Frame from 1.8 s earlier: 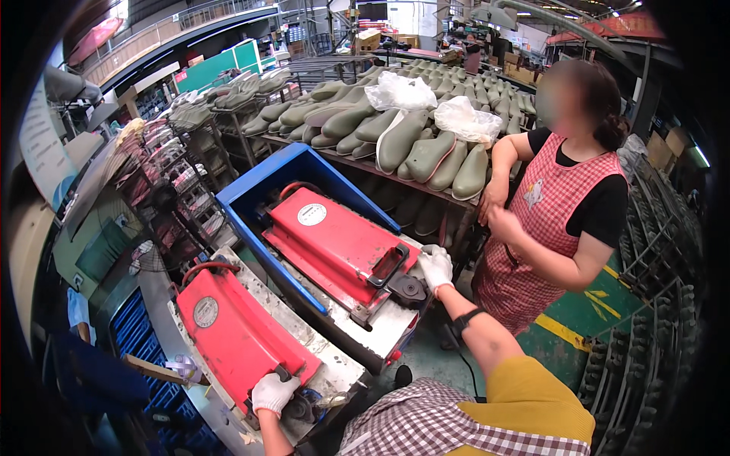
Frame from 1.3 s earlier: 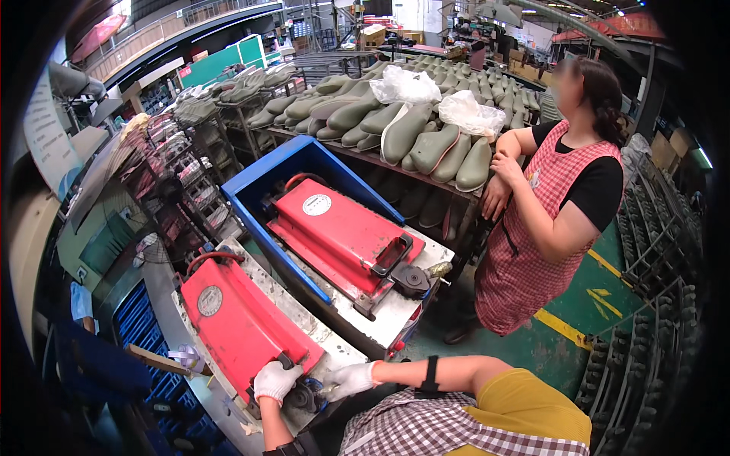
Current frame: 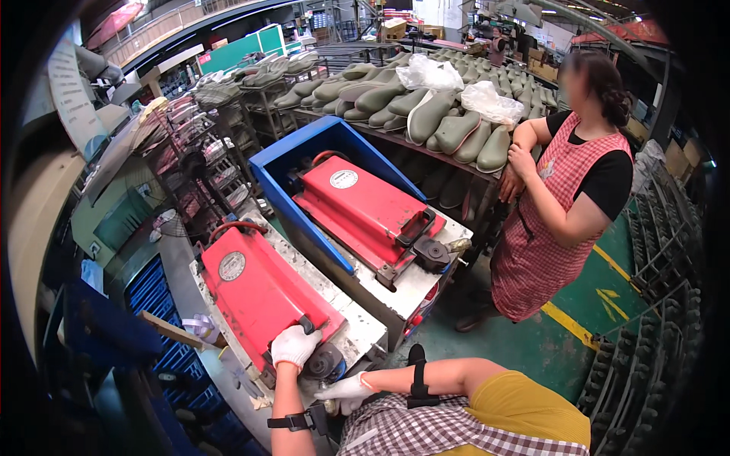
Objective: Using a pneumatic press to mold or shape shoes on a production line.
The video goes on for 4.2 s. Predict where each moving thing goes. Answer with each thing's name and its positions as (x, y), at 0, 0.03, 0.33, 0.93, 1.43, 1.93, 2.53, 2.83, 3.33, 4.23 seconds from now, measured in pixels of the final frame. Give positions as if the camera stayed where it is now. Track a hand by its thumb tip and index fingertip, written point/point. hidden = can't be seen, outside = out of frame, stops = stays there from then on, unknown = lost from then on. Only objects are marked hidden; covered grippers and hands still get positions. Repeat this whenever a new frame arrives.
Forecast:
red press lid with grey round label: (265, 291) (264, 290) (261, 294) (227, 254) (222, 275) stops
black shoe on a last: hidden hidden hidden (264, 312) (257, 318) (236, 389) outside outside outside outside
left hand: (318, 335)/(306, 342) (318, 335)/(306, 341) (305, 335)/(294, 335) (222, 282)/(195, 252) (259, 385)/(242, 371) (249, 415)/(251, 395) outside outside outside outside
right hand: (313, 393)/(328, 411) (314, 393)/(328, 411) (327, 389)/(335, 394) (272, 329)/(269, 292) (273, 327)/(274, 295) (288, 406)/(263, 381) (314, 363)/(304, 355) stops

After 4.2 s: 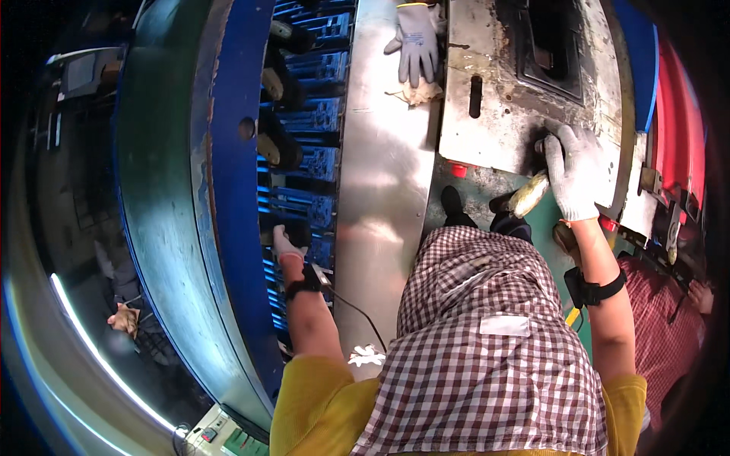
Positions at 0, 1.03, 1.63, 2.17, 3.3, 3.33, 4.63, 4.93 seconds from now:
red press lid with grey round label: hidden hidden hidden (606, 8) (572, 21) (573, 22) (603, 21) (603, 21)
black shoe on a last: (287, 231) (516, 59) (541, 20) hidden hidden hidden hidden hidden
left hand: (282, 224)/(288, 229) (450, 140)/(453, 103) unknown
right hand: (552, 139)/(552, 127) (532, 105)/(549, 52) (524, 44)/(542, 17) (571, 191)/(563, 184) (643, 203)/(641, 198) (655, 211)/(656, 203) (670, 209)/(679, 201) (654, 139)/(674, 130)

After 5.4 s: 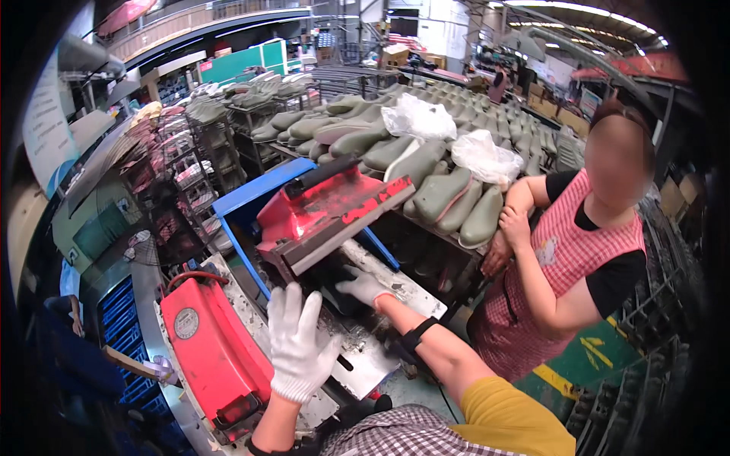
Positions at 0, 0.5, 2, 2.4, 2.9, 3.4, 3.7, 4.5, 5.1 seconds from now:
black shoe on a last: (336, 285) (272, 390) outside outside stops
left hand: (334, 340)/(314, 296) (300, 414)/(291, 384) outside outside outside outside outside outside unknown
right hand: (337, 286)/(345, 263) (344, 388)/(326, 368) (292, 423)/(277, 418) (289, 421)/(275, 415) (289, 416)/(293, 410) (288, 418)/(292, 413) (287, 418)/(293, 414) (289, 417)/(295, 412) (296, 409)/(301, 404)

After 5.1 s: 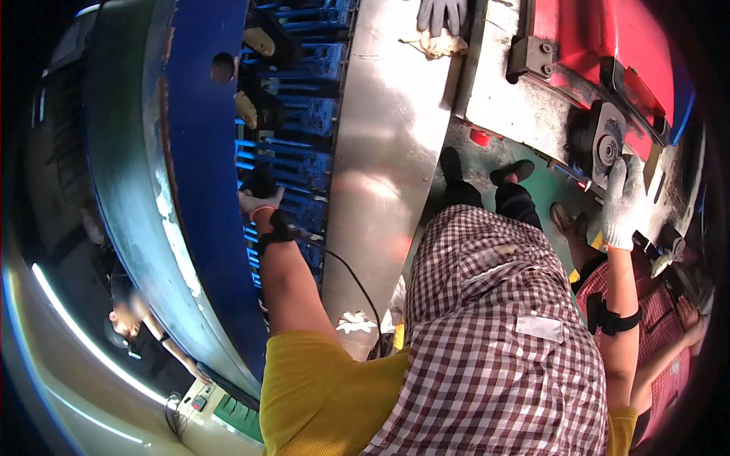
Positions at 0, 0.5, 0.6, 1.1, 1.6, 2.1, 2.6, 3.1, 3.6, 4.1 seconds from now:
press latch with brass-colored lever: (666, 255) (666, 255) (666, 255) (666, 255) (666, 255) (666, 255) (666, 255) (666, 255) (656, 245) (674, 258)
black shoe on a last: (260, 182) (270, 210) (288, 213) (648, 189) (703, 215) (699, 155) (703, 182) hidden hidden hidden
left hand: (230, 190)/(245, 182) (261, 223)/(269, 207) (276, 231)/(286, 211) (510, 295)/(526, 143) unknown
right hand: (619, 159)/(619, 158) (615, 161)/(618, 161) (613, 162)/(618, 158) (618, 227)/(638, 170) (682, 213)/(694, 194) (680, 152)/(691, 146) (685, 180)/(696, 171) (632, 249)/(619, 241) (651, 279)/(650, 264) (668, 234)/(659, 229)

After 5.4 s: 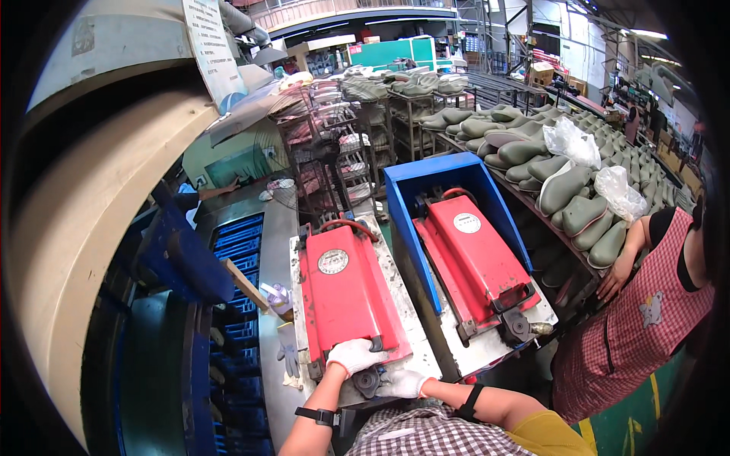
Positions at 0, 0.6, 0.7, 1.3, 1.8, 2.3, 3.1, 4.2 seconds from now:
red press lid with grey round label: (348, 294) (347, 296) (347, 295) (338, 294) (344, 293) (341, 296) (338, 291) (328, 291)
press latch with brass-colored lever: (376, 383) (374, 384) (373, 383) (374, 383) (375, 385) (375, 390) (351, 403) (351, 403)
left hand: (390, 356)/(368, 354) (388, 356)/(368, 356) (388, 356)/(368, 355) (391, 356)/(371, 355) (389, 356)/(369, 354) (389, 357)/(371, 355) (378, 343)/(364, 342) (311, 388)/(312, 372)
right hand: (376, 393)/(378, 385) (375, 394)/(377, 387) (375, 394)/(377, 388) (378, 393)/(382, 392) (378, 392)/(382, 394) (370, 397)/(377, 405) (372, 385)/(372, 388) (357, 356)/(351, 342)

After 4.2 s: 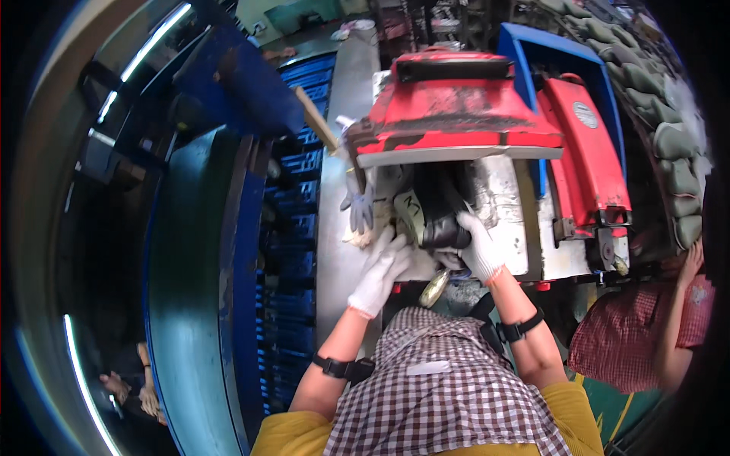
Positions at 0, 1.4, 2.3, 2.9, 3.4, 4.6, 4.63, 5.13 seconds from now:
black shoe on a last: (433, 211) (268, 286) (270, 279) stops
black shoe on a last: hidden hidden hidden hidden (270, 342) (306, 338) (312, 330) (440, 183)
left hand: (392, 250)/(393, 228) (285, 296)/(263, 305) (443, 352)/(459, 334) (465, 393)/(487, 385) (359, 330)/(357, 318) (291, 351)/(312, 335) (298, 347)/(322, 329) (367, 227)/(351, 194)
right hand: (456, 219)/(447, 200) (456, 244)/(454, 233) (454, 242)/(456, 235) (446, 244)/(450, 238) (458, 241)/(458, 231) (446, 250)/(445, 241) (443, 251)/(441, 240) (431, 178)/(445, 149)

